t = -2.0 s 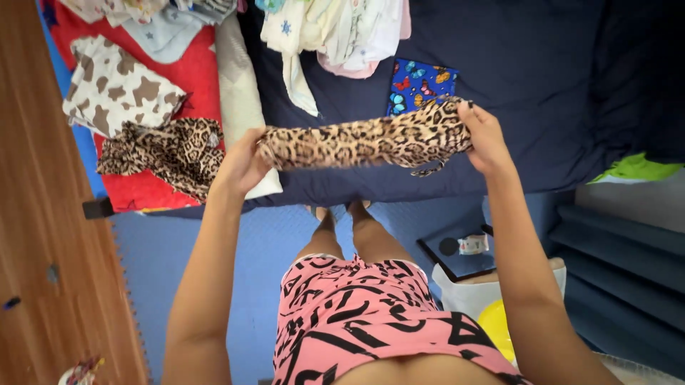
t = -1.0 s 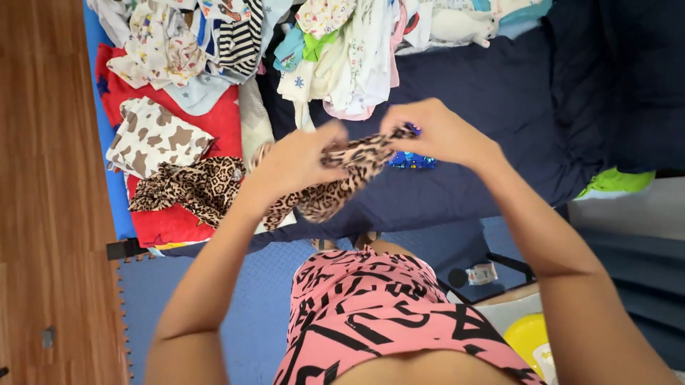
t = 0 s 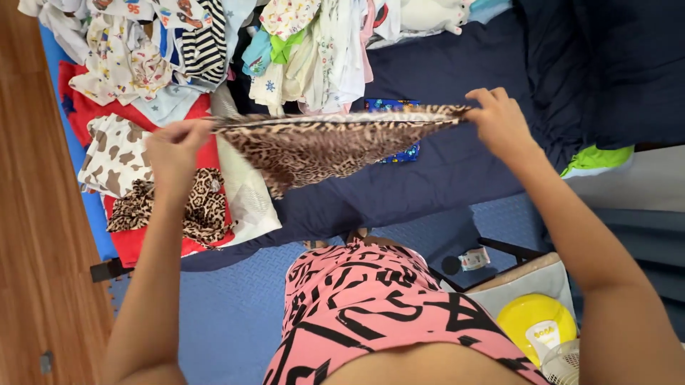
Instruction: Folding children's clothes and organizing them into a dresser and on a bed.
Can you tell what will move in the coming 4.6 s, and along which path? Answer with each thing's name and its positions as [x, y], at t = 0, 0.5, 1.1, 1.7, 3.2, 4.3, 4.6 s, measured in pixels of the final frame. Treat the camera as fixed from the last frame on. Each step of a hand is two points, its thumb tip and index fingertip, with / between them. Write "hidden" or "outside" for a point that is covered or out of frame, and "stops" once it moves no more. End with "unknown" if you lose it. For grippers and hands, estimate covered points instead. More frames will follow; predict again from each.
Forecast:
leopard-print camisole top: [326, 142] [301, 135] [244, 185] [298, 161] [320, 150] [327, 180] [335, 189]
left hand: [212, 130]/[214, 126] [179, 143]/[188, 140] [221, 129]/[229, 117] [140, 196]/[144, 186] [175, 157]/[179, 157] [196, 212]/[187, 213] [241, 189]/[230, 182]
right hand: [477, 121]/[462, 119] [481, 113]/[473, 104] [281, 225]/[280, 209] [422, 130]/[423, 123] [445, 130]/[440, 122] [465, 157]/[467, 158] [423, 160]/[423, 158]

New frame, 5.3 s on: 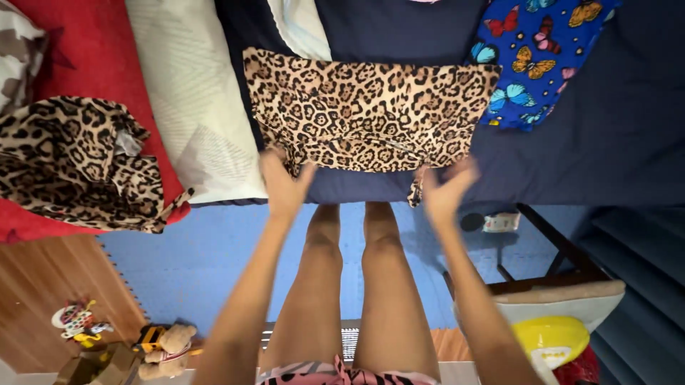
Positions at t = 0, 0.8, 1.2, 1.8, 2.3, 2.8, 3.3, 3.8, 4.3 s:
leopard-print camisole top: [366, 115] [365, 130] stops
leopard-print shorts: [80, 163] [80, 163] [112, 140] [189, 319] outside outside outside hidden hidden
left hand: [311, 164]/[282, 153] [178, 144]/[119, 122] outside outside/[165, 377] outside outside unknown
right hand: [426, 167]/[458, 161] [401, 140]/[422, 106] [222, 192]/[202, 162] outside unknown

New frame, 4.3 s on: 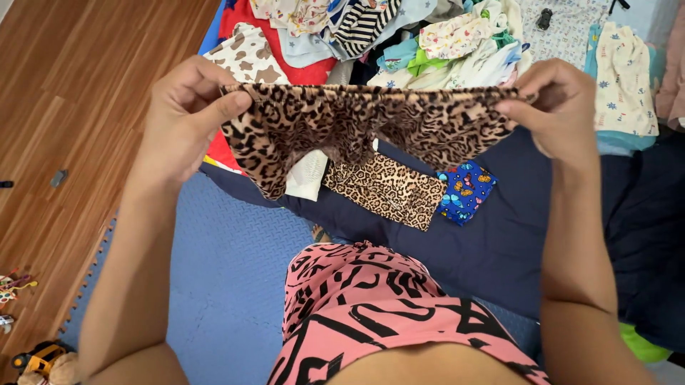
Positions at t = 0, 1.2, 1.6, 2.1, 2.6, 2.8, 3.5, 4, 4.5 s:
leopard-print camisole top: [385, 190] [385, 190] [385, 190] [385, 190] [385, 190] [385, 190] [385, 190] [385, 190] [393, 136]
leopard-print shorts: [353, 126] [463, 149] [415, 164] [404, 167] [390, 163] [386, 168] [390, 161] [390, 161] [397, 165]
left hand: [247, 101]/[234, 89] [453, 160]/[430, 144] [399, 162]/[388, 151] [364, 172]/[358, 165] [357, 164]/[349, 153] [353, 167]/[345, 158] [377, 182]/[377, 168] [352, 163]/[329, 143] [377, 174]/[369, 160]
right hand: [501, 106]/[524, 103] [458, 173]/[478, 118] [427, 204]/[430, 180] [434, 180]/[439, 173] [416, 189]/[429, 181] [411, 196]/[424, 188] [379, 190]/[386, 177] [408, 187]/[422, 178] [393, 179]/[400, 170]

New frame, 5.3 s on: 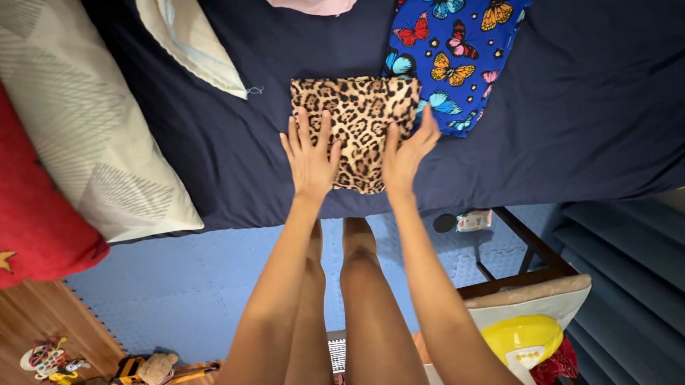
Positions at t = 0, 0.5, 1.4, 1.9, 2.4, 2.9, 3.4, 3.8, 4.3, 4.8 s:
leopard-print camisole top: [356, 128] [394, 137] [456, 61] stops
taupe cow-print camisole top: outside outside outside outside outside outside outside outside [85, 225] [283, 127]
left hand: [337, 142]/[323, 112] [363, 158]/[350, 124] [417, 71]/[387, 32] [440, 51]/[447, 2] [384, 157]/[383, 106] outside outside outside outside [263, 135]/[218, 126]
right hand: [391, 126]/[422, 109] [433, 137]/[443, 118] [502, 99]/[535, 74] [459, 21]/outside [479, 101]/[482, 82] [220, 189]/[217, 153] [3, 230]/outside outside [196, 201]/[192, 159] [335, 167]/[339, 159]

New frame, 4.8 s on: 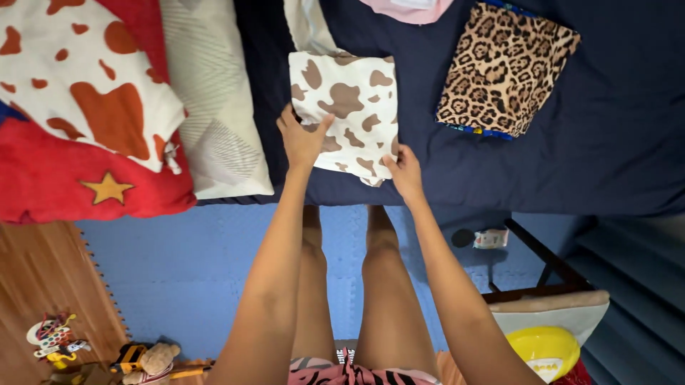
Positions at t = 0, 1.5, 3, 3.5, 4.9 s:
taupe cow-print camisole top: [345, 115] [314, 119] [345, 115] stops
taupe cow-print shorts: hidden [147, 103] [147, 103] [147, 103] [123, 117]
left hand: [332, 118]/[293, 107] [255, 123]/[263, 121] [133, 147]/[82, 134] [308, 139]/[289, 117] [49, 140]/[27, 125]
right hand: [384, 155]/[386, 150] [399, 136]/[387, 133] [390, 187]/[405, 162] [418, 133]/[441, 116] [213, 99]/[217, 86]

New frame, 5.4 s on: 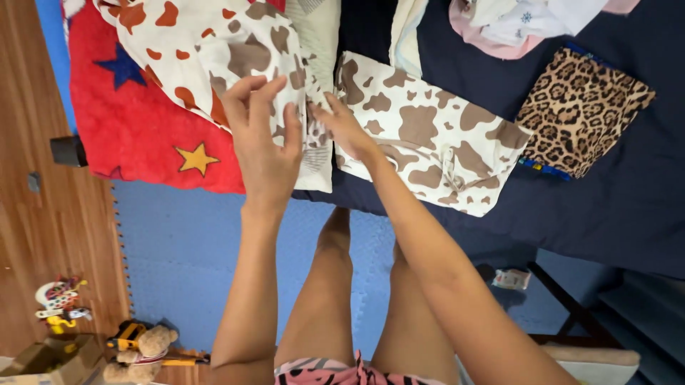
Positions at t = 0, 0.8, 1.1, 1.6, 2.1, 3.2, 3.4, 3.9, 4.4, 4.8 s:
taupe cow-print camisole top: [430, 134] [430, 134] [430, 134] [430, 134] [430, 134] [430, 134] [430, 134] [430, 134] [430, 134] [395, 102]
taupe cow-print shorts: [273, 75] [448, 193] [483, 184] [444, 212] [425, 135] [432, 130] [420, 137] [421, 137] [421, 137] [440, 138]
left hand: [291, 107]/[283, 80] [424, 240]/[447, 207] [460, 236]/[464, 202] [491, 238]/[475, 198] [380, 115]/[364, 108] [377, 138]/[363, 91] [372, 149]/[374, 123] [373, 122]/[357, 104] [376, 123]/[336, 94] [409, 148]/[390, 116]
right hand: [313, 107]/[322, 96] [455, 251]/[448, 234] [487, 227]/[496, 212] [446, 185]/[423, 185] [461, 170]/[463, 162] [480, 199]/[483, 183] [463, 204]/[464, 197] [445, 127]/[450, 99] [406, 167]/[424, 139] [430, 164]/[444, 139]

